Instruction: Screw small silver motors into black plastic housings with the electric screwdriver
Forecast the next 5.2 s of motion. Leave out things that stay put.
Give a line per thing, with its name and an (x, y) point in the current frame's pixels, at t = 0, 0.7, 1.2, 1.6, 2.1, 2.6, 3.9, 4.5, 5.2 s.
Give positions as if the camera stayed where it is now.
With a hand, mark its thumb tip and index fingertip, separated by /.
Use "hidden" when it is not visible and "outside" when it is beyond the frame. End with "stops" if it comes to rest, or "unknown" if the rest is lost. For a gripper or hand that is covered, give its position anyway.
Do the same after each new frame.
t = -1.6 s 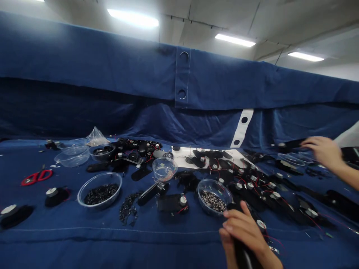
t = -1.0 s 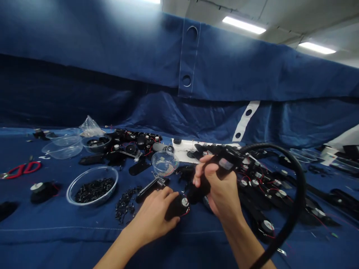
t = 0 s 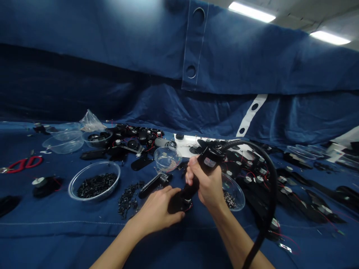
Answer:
black electric screwdriver: (200, 173) (199, 174) (199, 174) (230, 173) (218, 171) (215, 164) (190, 170) (184, 171) (182, 173)
long black plastic housing: (151, 186) (151, 186) (151, 186) (151, 186) (159, 191) (159, 186) (158, 201) (157, 204) (157, 206)
round silver motor with red wire: (164, 179) (164, 179) (164, 179) (164, 179) (170, 180) (167, 185) hidden hidden hidden
left hand: (183, 214)/(183, 192) (184, 216)/(183, 194) (184, 216)/(183, 191) (179, 197)/(181, 201) (157, 182)/(161, 180) (149, 190)/(159, 189) (164, 210)/(164, 187) (164, 214)/(164, 193) (164, 216)/(166, 194)
right hand: (189, 159)/(189, 165) (181, 167)/(186, 171) (181, 165)/(188, 172) (215, 162)/(216, 168) (206, 154)/(207, 160) (206, 149)/(207, 155) (168, 166)/(171, 171) (161, 177)/(166, 178) (157, 175)/(166, 179)

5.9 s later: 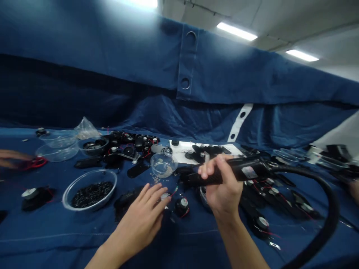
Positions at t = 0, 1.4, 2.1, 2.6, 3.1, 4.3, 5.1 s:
black electric screwdriver: (225, 173) hidden (215, 172) (173, 195) (155, 196) (149, 194) outside
round silver motor with red wire: (165, 198) (148, 185) stops
long black plastic housing: (254, 217) (180, 257) (130, 246) (139, 239) (139, 237) (140, 235) (120, 234)
round silver motor with red wire: (262, 223) (186, 244) (146, 223) (146, 223) (148, 228) (148, 227) (148, 223)
left hand: (156, 209)/(169, 193) (186, 267)/(182, 230) (174, 186)/(173, 185) (143, 247)/(135, 217) (143, 244)/(141, 214) (142, 244)/(142, 216) (208, 212)/(208, 208)

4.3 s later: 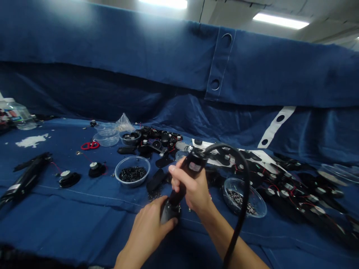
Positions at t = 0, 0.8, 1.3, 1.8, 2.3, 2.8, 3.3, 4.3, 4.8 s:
black electric screwdriver: (186, 176) outside outside outside (263, 219) (266, 218) (266, 217) (268, 217) (340, 232)
long black plastic housing: (168, 213) (152, 209) stops
black housing with silver motor: hidden hidden (287, 198) (208, 248) (205, 243) (205, 241) (205, 241) (205, 240) (213, 238)
left hand: (171, 219)/(170, 199) (234, 208)/(233, 205) (312, 226)/(313, 220) (203, 260)/(198, 243) (210, 257)/(205, 223) (211, 254)/(204, 224) (211, 253)/(205, 225) (212, 253)/(205, 223) (214, 257)/(210, 230)
right hand: (172, 166)/(178, 171) outside unknown

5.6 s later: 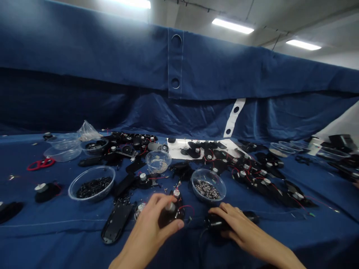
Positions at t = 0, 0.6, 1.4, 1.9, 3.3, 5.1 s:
black electric screwdriver: (231, 220) (214, 219) (211, 220) stops
black housing with silver motor: (168, 213) (156, 200) (161, 217) (157, 215) (163, 210) (159, 232)
left hand: (180, 221)/(179, 204) (172, 208)/(167, 188) (154, 220)/(162, 194) (168, 225)/(159, 188) (180, 223)/(171, 188) (127, 229)/(126, 211)
right hand: (229, 231)/(211, 211) (217, 231)/(205, 213) (204, 221)/(194, 203) (210, 233)/(199, 213) (210, 227)/(201, 214) (257, 187)/(261, 178)

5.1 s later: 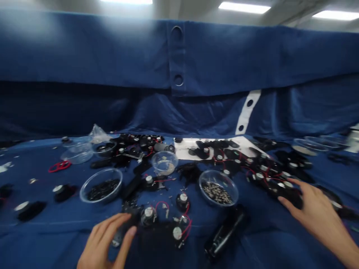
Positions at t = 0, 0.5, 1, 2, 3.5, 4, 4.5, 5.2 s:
round silver motor with red wire: (183, 200) (183, 200) (183, 200) (183, 200) hidden hidden hidden (188, 191)
round silver motor with red wire: (149, 182) (149, 182) (154, 186) (168, 165) hidden hidden hidden hidden
long black plastic housing: (127, 225) (120, 219) (111, 208) (131, 201) hidden hidden hidden hidden
left hand: (131, 233)/(130, 215) (112, 233)/(114, 210) (110, 216)/(111, 191) (133, 205)/(132, 192) (164, 107)/(165, 108) (164, 115)/(163, 115) (163, 117)/(163, 117) (164, 120)/(165, 122)
right hand: (275, 191)/(280, 181) (157, 188)/(152, 178) (149, 194)/(145, 178) (163, 169)/(167, 155) unknown

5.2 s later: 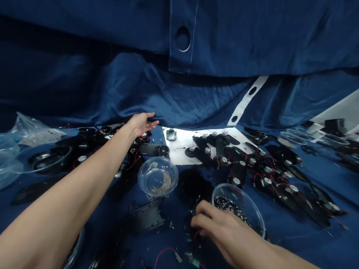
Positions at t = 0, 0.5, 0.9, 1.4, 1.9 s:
round silver motor with red wire: (201, 228) (213, 202) (213, 202) (237, 237) (221, 243)
left hand: (153, 111)/(153, 113) (153, 111)/(153, 113) (170, 174)/(167, 171) (197, 262)/(195, 248) (188, 248)/(187, 245)
right hand: (209, 232)/(191, 231) (214, 202)/(203, 198) (225, 205)/(208, 200) (230, 221)/(216, 218) (222, 237)/(203, 238)

